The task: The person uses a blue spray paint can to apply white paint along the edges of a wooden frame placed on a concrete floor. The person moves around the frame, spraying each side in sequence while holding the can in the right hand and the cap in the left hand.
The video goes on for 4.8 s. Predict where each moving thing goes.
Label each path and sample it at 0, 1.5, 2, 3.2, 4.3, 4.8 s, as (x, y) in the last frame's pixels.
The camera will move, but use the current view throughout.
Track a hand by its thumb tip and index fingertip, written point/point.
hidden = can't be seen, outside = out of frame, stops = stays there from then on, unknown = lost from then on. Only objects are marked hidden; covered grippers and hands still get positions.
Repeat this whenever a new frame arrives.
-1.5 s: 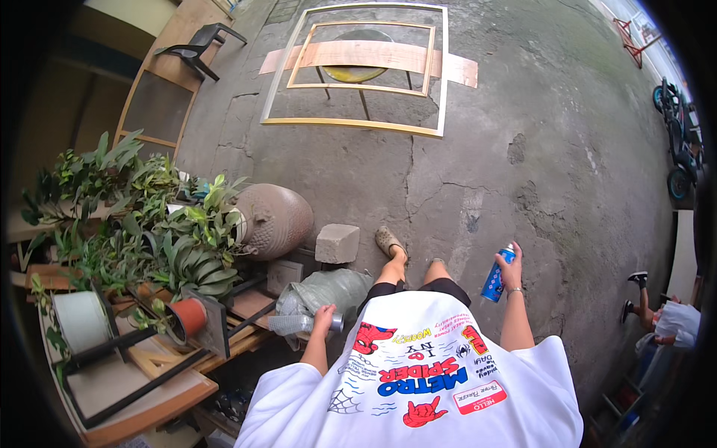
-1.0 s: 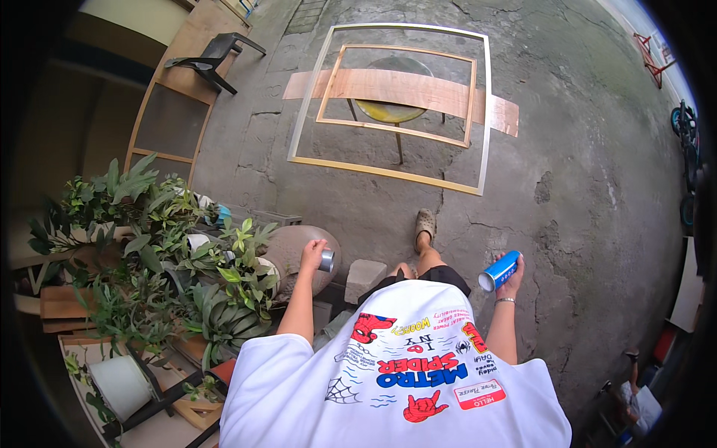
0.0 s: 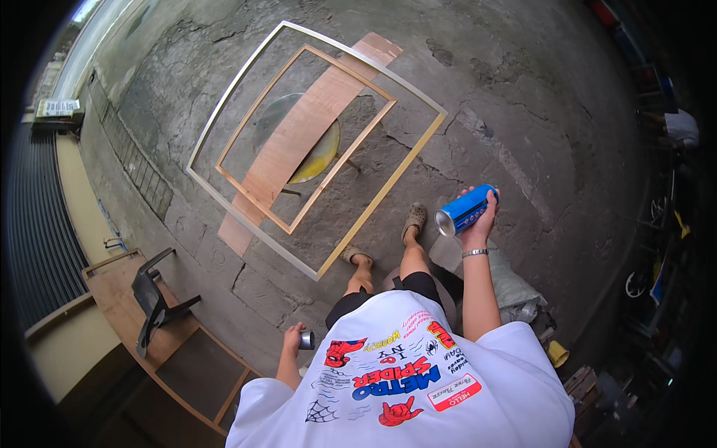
blue spray paint can: (466, 211) (496, 235) (498, 248) (431, 277) (357, 248) (175, 313)
grey spray can cap: (306, 339) (288, 335) hidden (260, 359) (279, 339) (195, 340)
left hand: (301, 320)/(306, 324) (287, 311)/(288, 316) (251, 327)/(254, 331) (262, 339)/(266, 342) (270, 320)/(275, 320) (190, 326)/(193, 310)
right hand: (485, 190)/(492, 183) (511, 222)/(518, 217) (511, 235)/(536, 230) (451, 264)/(469, 251) (344, 234)/(355, 203) (175, 313)/(159, 287)

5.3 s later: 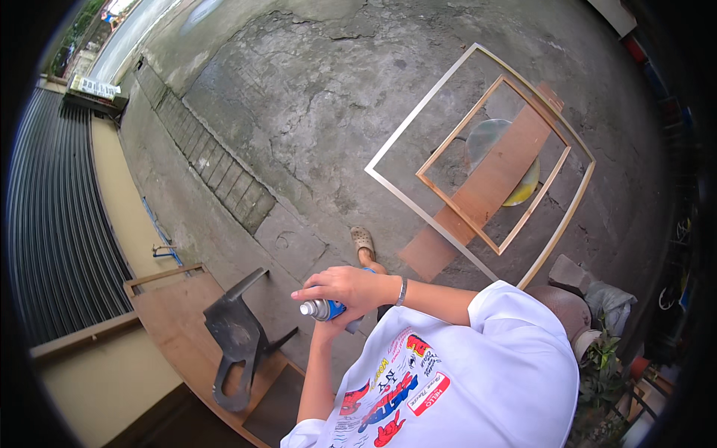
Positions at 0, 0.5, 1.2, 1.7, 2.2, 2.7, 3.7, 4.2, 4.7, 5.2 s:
blue spray paint can: (328, 309) (257, 134) (357, 22) (389, 13) (394, 8) outside outside outside (318, 46) (182, 147)
grey spray can cap: (350, 279) (257, 160) (341, 29) (373, 13) (378, 7) outside outside outside (302, 35) (183, 120)
round paint-stained stool with plank and wooden frames: (503, 162) (503, 162) (498, 170) (495, 174) (488, 166) (469, 146) (425, 114) (424, 102) stops
left hand: (354, 307)/(334, 277) (268, 145)/(264, 128) (353, 26)/(358, 27) (385, 16)/(393, 19) (390, 9)/(396, 15) outside/(397, 0) outside outside (298, 41)/(316, 52) (169, 134)/(185, 151)
right hand: (332, 323)/(292, 296) (411, 97)/(403, 101) (465, 169)/(451, 171) (465, 176)/(446, 174) (455, 167)/(444, 163) (434, 149)/(426, 142) (390, 122)/(385, 114) (374, 119)/(367, 109) (224, 141)/(224, 137) (166, 142)/(159, 173)

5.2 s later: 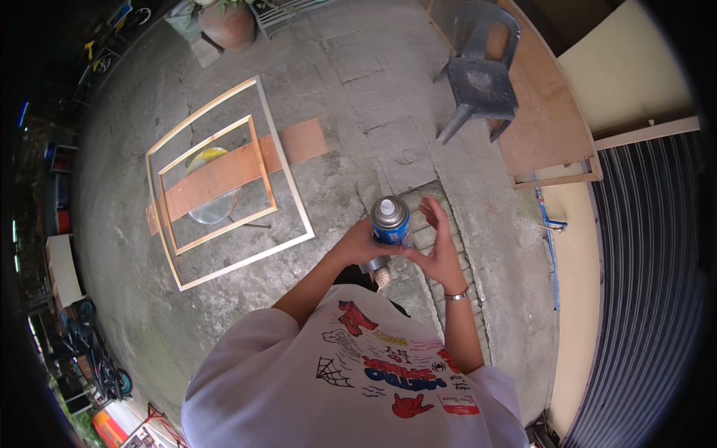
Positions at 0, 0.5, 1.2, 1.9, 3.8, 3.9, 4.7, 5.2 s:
blue spray paint can: (391, 224) (486, 97) outside outside (206, 44) (203, 47) (234, 50) (250, 39)
grey spray can cap: (375, 263) (450, 150) (354, 97) (299, 41) (284, 0) (286, 2) (306, 5) (308, 7)
left hand: (400, 253)/(395, 222) (477, 134)/(471, 126) (340, 88)/(346, 92) (288, 47)/(290, 42) outside/(289, 5) outside/(290, 6) (298, 2)/(310, 8) (300, 4)/(313, 11)
right hand: (405, 240)/(430, 198) (508, 73)/(505, 64) outside outside (205, 49)/(192, 55) (201, 53)/(188, 58) (237, 55)/(223, 62) (255, 42)/(242, 51)

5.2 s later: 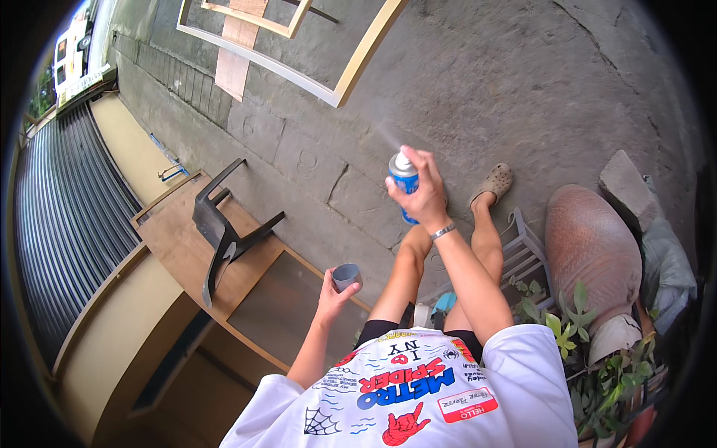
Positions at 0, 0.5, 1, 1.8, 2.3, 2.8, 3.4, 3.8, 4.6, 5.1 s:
blue spray paint can: (406, 187) (494, 56) hidden hidden outside (497, 91) (463, 104) (416, 157) outside hidden
grey spray can cap: (346, 278) (366, 254) (431, 222) (443, 223) (431, 240) (380, 264) (365, 283) (358, 287) (387, 261) (440, 224)
left hand: (359, 284)/(344, 269) (385, 260)/(361, 246) (455, 229)/(420, 211) (467, 230)/(431, 213) (453, 249)/(422, 231) (398, 272)/(374, 254) (379, 289)/(359, 275) (371, 291)/(353, 278) (406, 267)/(380, 254) (462, 231)/(431, 215)
right hand: (389, 180)/(405, 146) (471, 43)/(492, 9) unknown

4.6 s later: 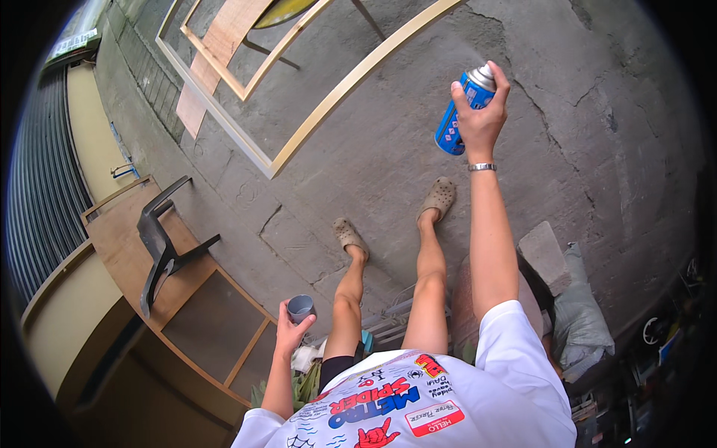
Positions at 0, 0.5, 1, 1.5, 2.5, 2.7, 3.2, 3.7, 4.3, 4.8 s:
blue spray paint can: (465, 110) (592, 30) (566, 53) (573, 18) (594, 4) (558, 33) (359, 184) (465, 94) (271, 262) (351, 166)
grey spray can cap: (300, 309) (342, 290) (337, 294) (320, 307) (304, 292) (307, 291) (284, 298) (277, 303) (266, 308) (263, 306)
left hand: (314, 316)/(296, 302) (358, 298)/(337, 281) (353, 299)/(332, 285) (333, 310)/(315, 301) (317, 295)/(302, 286) (321, 294)/(306, 285) (293, 300)/(282, 291) (286, 306)/(277, 298) (272, 310)/(266, 303) (270, 308)/(262, 299)
right hand: (455, 85)/(488, 65) outside (544, 26)/outside outside unknown

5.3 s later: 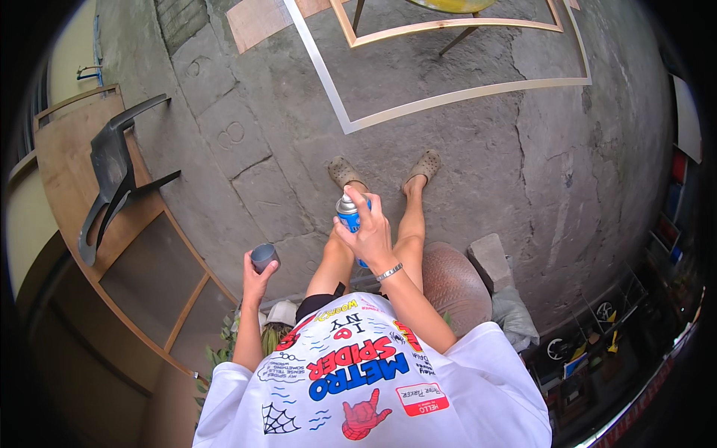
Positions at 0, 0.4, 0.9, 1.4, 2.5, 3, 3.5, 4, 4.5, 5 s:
blue spray paint can: (354, 226) (507, 200) (579, 301) (626, 293) hidden hidden hidden hidden hidden hidden
grey spray can cap: (264, 259) (273, 253) (304, 207) (403, 230) (583, 144) (618, 193) (633, 133) (647, 85) (651, 102) (654, 145)
left hand: (276, 261)/(261, 250) (286, 258)/(270, 244) (321, 213)/(301, 200) (427, 236)/(393, 220) (593, 145)/(573, 138) (625, 184)/(612, 194) (638, 127)/(628, 136) (650, 79)/(643, 87) (651, 91)/(647, 107) (655, 138)/(651, 152)
right hand: (338, 220)/(348, 186) (527, 179)/(552, 180) (609, 302)/(608, 287) (648, 298)/(645, 281) unknown

